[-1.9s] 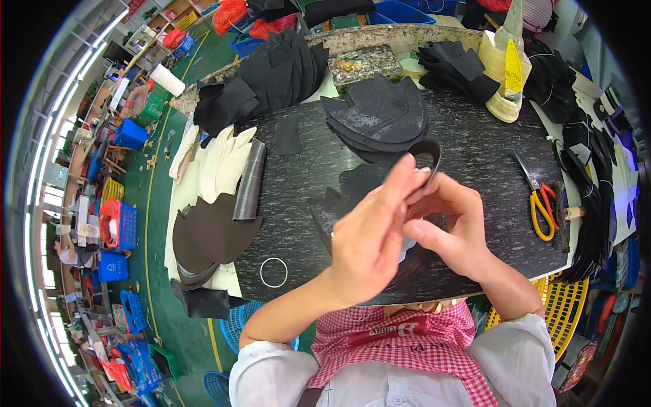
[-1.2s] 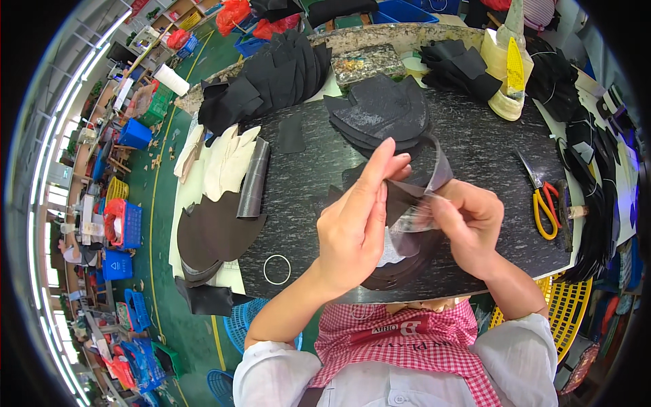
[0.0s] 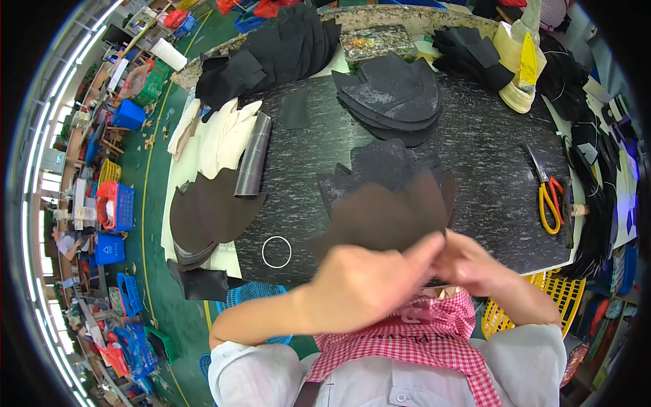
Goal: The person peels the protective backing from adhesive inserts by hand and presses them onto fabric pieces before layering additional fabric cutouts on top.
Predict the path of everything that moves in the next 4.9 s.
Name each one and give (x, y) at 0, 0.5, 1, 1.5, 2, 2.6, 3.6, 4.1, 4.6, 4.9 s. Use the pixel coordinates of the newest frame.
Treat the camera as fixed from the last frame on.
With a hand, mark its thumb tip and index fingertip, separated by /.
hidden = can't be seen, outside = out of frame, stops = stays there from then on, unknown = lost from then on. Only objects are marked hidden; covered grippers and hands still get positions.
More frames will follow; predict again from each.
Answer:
brown fabric cutout: (384, 219) (395, 225) (395, 202) (390, 200) (381, 201) (390, 198) (387, 198) (400, 199) hidden hidden
black fabric piece: (391, 90) (391, 90) (391, 90) (391, 90) (391, 90) (391, 90) (391, 90) (393, 92) (386, 161) (384, 189)
left hand: (410, 284)/(421, 240) (367, 248)/(375, 215) (364, 193)/(366, 176) (368, 193)/(367, 169) (335, 188)/(344, 156) (347, 246)/(376, 211) (359, 246)/(366, 239) (375, 242)/(371, 225) (356, 133)/(356, 118) (241, 149)/(235, 136)
right hand: (441, 270)/(407, 244) (441, 216)/(423, 197) (432, 183)/(430, 156) (429, 193)/(418, 178) (415, 220)/(396, 208) (430, 244)/(423, 236) (414, 251)/(408, 245) (424, 121)/(417, 106) (424, 211)/(413, 197) (406, 241)/(401, 228)

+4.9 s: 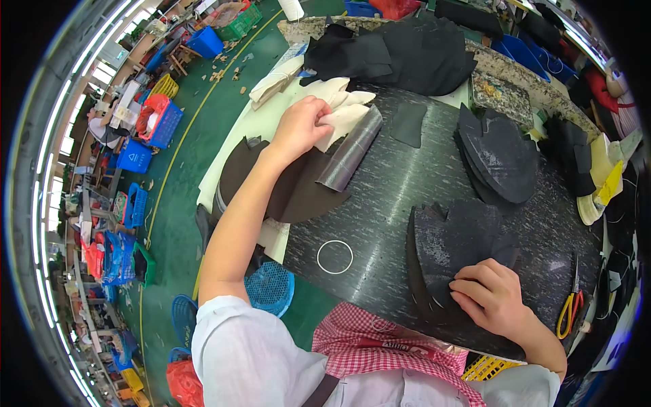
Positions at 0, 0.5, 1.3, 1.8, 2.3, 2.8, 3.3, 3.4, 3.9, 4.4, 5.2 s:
brown fabric cutout: (350, 149) (350, 149) (350, 149) (350, 149) (350, 149) (350, 149) (350, 149) (349, 157) (445, 226) (521, 260) (525, 267)
white adhesive insert: (338, 120) (345, 98) (393, 138) (458, 266) (433, 318) (449, 280) (447, 276) (446, 276) (461, 291) stops
tan backing paper: hidden hidden hidden (445, 275) (451, 320) (453, 357) stops
left hand: (327, 130)/(326, 115) (325, 97)/(335, 103) (333, 133)/(335, 125) (432, 274)/(429, 271) (416, 363)/(442, 315) (435, 265)/(444, 248) (383, 203)/(388, 182) (340, 164)/(337, 147) (445, 182)/(438, 181) (480, 277)/(519, 258) (504, 268)/(519, 226)
right hand: (453, 298)/(456, 286) (389, 113)/(379, 115) (422, 193)/(419, 208) (459, 301)/(456, 309) (441, 353)/(454, 329) (482, 278)/(490, 280) (443, 307)/(449, 295) (444, 308)/(448, 295) (485, 207)/(499, 205) (495, 281)/(500, 272) (502, 284)/(496, 282)

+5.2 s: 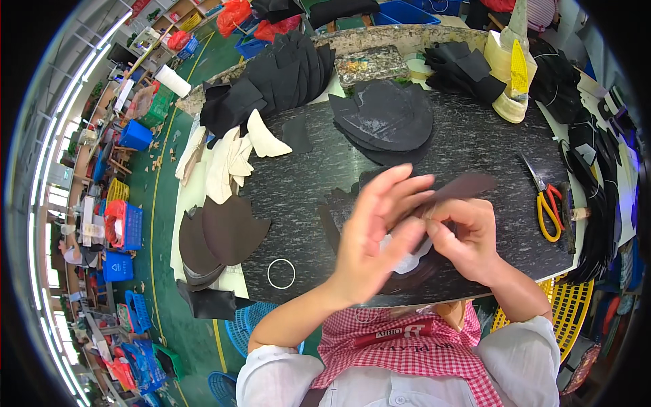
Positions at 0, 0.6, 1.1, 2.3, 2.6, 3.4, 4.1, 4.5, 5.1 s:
brown fabric cutout: (439, 198) (428, 155) (333, 206) (400, 227) (396, 221) (383, 227) (392, 222) (397, 228) hidden
black fabric piece: (386, 114) (386, 114) (386, 114) (386, 114) (386, 114) (386, 114) (386, 114) (384, 113) (384, 207)
white adhesive insert: (264, 138) (264, 138) (264, 138) (264, 138) (264, 138) (264, 138) (264, 138) (264, 138) (260, 126)
clear backing film: hidden (434, 193) (452, 193) hidden hidden hidden hidden hidden hidden
left hand: (410, 212)/(406, 167) (420, 170)/(424, 163) (277, 177)/(301, 158) (370, 225)/(376, 199) (378, 223)/(382, 191) (344, 217)/(354, 183) (330, 243)/(351, 213) (364, 204)/(373, 187) (284, 154)/(288, 136)
right hand: (430, 226)/(424, 227) (428, 206)/(434, 174) (467, 255)/(463, 232) (439, 217)/(437, 189) (407, 245)/(393, 229) (403, 246)/(382, 224) (399, 301)/(371, 272) (416, 152)/(406, 136) (399, 266)/(386, 245)

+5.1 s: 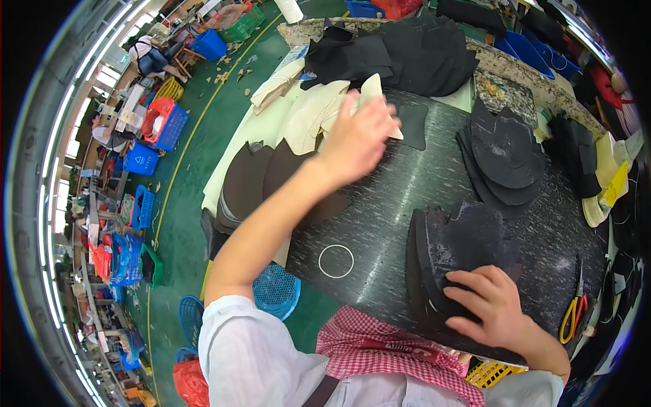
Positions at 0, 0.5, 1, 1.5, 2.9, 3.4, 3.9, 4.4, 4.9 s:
brown fabric cutout: (290, 175) (290, 175) (290, 175) (290, 175) (290, 175) (290, 175) (290, 175) (308, 186) (496, 280)
white adhesive insert: (376, 102) (466, 210) (515, 236) (497, 275) (439, 358) (457, 299) (460, 295) (458, 303) (458, 303)
white adhesive insert: hidden hidden (422, 170) (387, 147) stops
tan backing paper: hidden hidden hidden (473, 258) hidden (457, 360) stops
left hand: (386, 142)/(401, 127) (444, 257)/(471, 230) (387, 187)/(392, 160) (448, 322)/(457, 301) (424, 376)/(443, 343) (423, 283)/(436, 262) (426, 273)/(455, 256) (280, 201)/(285, 193) (465, 310)/(488, 297)
right hand: (452, 312)/(453, 290) (481, 242)/(470, 257) (513, 278)/(504, 287) (455, 309)/(458, 318) (446, 364)/(454, 351) (484, 296)/(483, 297) (477, 310)/(500, 292) (441, 339)/(448, 301) (477, 310)/(484, 304)

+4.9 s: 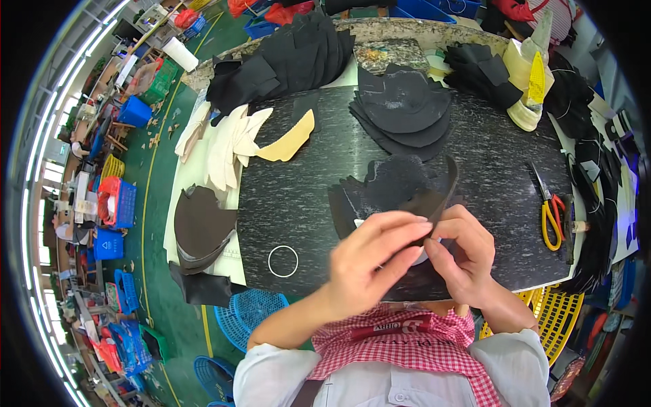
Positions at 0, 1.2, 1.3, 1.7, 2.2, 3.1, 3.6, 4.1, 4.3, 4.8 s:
brown fabric cutout: (432, 209) (418, 197) (416, 182) (425, 187) (334, 225) (406, 224) (408, 223) (390, 223) (394, 220) (397, 226)
clear backing film: hidden hidden (446, 182) (438, 268) (425, 329) hidden hidden hidden hidden hidden
left hand: (408, 248)/(422, 225) (432, 209)/(437, 180) (436, 202)/(438, 182) (443, 205)/(440, 190) (313, 196)/(332, 184) (374, 213)/(374, 189) (376, 204)/(375, 182) (346, 204)/(351, 173) (347, 205)/(356, 171) (320, 198)/(333, 159)
right hand: (424, 245)/(426, 235) (438, 209)/(447, 220) (433, 211)/(444, 221) (451, 184)/(448, 175) (448, 334)/(436, 304) (444, 201)/(443, 176) (453, 182)/(450, 161) (403, 232)/(392, 213) (404, 225)/(382, 201) (405, 227)/(373, 200)

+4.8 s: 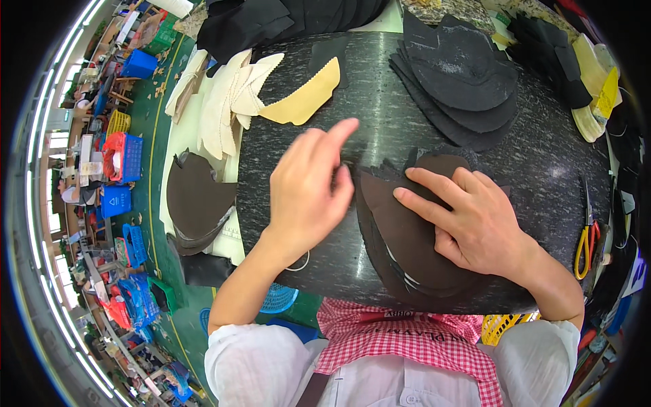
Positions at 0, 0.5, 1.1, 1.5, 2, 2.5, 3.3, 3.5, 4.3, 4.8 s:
brown fabric cutout: (429, 222) (440, 216) (435, 210) (438, 216) (444, 226) hidden hidden hidden hidden hidden
black fabric piece: (458, 64) (458, 64) (458, 64) (458, 64) (500, 37) (425, 224) (437, 200) stops
white adhesive insert: (305, 97) (305, 97) (305, 97) (305, 97) (305, 97) (289, 73) (446, 273) (407, 250) (425, 251) (425, 232)
tan backing paper: hidden hidden hidden hidden hidden hidden (449, 287) (473, 258) (465, 329) hidden
left hand: (338, 179)/(361, 132) (357, 229)/(395, 206) (378, 242)/(398, 229) (372, 257)/(387, 256) (472, 132)/(471, 104) (273, 101)/(274, 73) (421, 320)/(422, 298) (366, 263)/(393, 260) (400, 243)/(411, 206) (357, 220)/(364, 185)
right hand: (440, 229)/(408, 192) (438, 293)/(441, 269) (449, 279)/(450, 275) (431, 317)/(414, 270) (540, 61)/(530, 54) (461, 228)/(449, 204) (433, 315)/(449, 313) (490, 299)/(498, 305) (463, 245)/(479, 248) (428, 274)/(432, 267)

